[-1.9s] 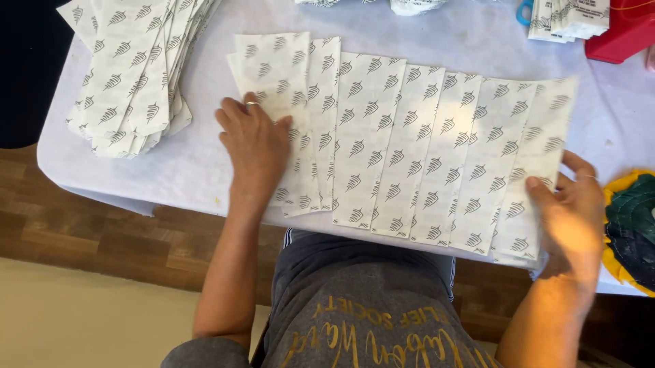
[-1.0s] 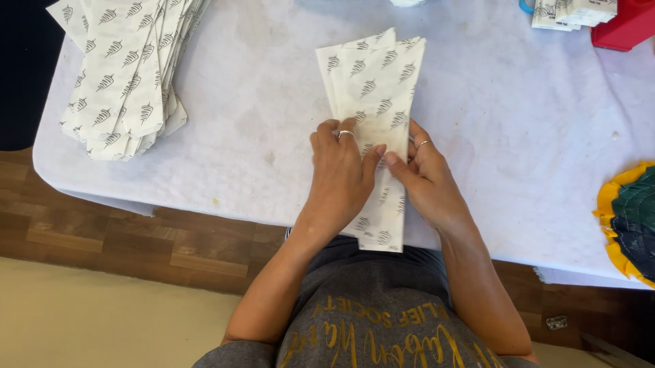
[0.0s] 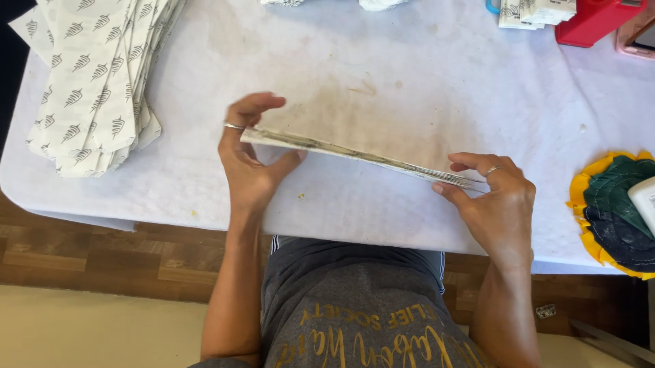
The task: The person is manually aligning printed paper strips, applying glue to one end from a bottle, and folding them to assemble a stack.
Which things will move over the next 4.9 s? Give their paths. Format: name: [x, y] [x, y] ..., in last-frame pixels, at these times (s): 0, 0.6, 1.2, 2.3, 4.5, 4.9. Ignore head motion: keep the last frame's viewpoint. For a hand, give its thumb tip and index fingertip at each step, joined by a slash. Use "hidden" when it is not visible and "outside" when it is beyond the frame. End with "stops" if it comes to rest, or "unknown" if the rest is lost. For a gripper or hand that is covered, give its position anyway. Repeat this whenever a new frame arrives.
stack of printed paper strips: [358, 156] [369, 152] [373, 153] [353, 212] hidden hidden
large pile of printed paper strips: [94, 82] [94, 82] [94, 82] [94, 82] [127, 92] [132, 83]
left hand: [300, 150]/[269, 101] [330, 144]/[288, 86] [330, 146]/[305, 100] [541, 289]/[509, 282] [236, 132]/[191, 94] [209, 103]/[172, 95]
right hand: [438, 183]/[453, 159] [429, 180]/[467, 141] [446, 180]/[465, 154] [503, 266]/[556, 273] [546, 142]/[545, 134] [474, 179]/[477, 173]

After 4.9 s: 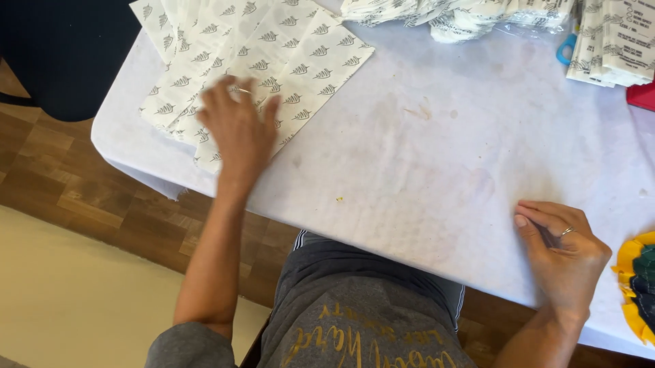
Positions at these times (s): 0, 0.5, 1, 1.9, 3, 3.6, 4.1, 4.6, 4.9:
large pile of printed paper strips: [220, 66] [226, 83] stops
small bunch of printed paper strips: [281, 77] [345, 121] [355, 132] stops
leaf-printed paper strip: hidden [389, 133] [453, 155] [474, 164] [552, 188] [546, 188] [534, 186] [620, 219] [623, 216]
leaf-printed paper strip: hidden hidden [391, 131] [391, 131] [391, 131] [391, 131] [391, 131] [382, 130] [405, 139]
left hand: [279, 96]/[251, 82] [363, 148]/[311, 124] [423, 193]/[410, 183] [459, 253]/[464, 229] [501, 272]/[494, 274] [480, 267]/[495, 265] [488, 276]/[489, 265] [396, 187]/[353, 154] [406, 171]/[401, 154]
right hand: [516, 214]/[521, 209] [509, 213]/[510, 206] [440, 213]/[471, 187] [479, 221]/[507, 200] [507, 277]/[515, 282] [528, 287]/[531, 273] [514, 269]/[525, 270] [595, 295]/[612, 298] [611, 293]/[630, 304]

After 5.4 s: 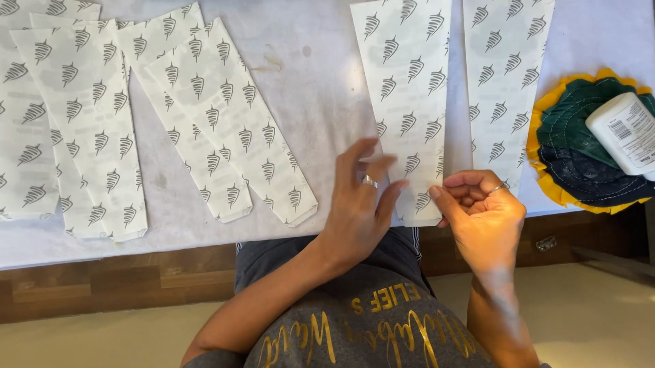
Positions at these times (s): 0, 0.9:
left hand: [402, 175]/[391, 153] [412, 213]/[408, 217]
right hand: [437, 189]/[449, 183] [426, 213]/[425, 214]

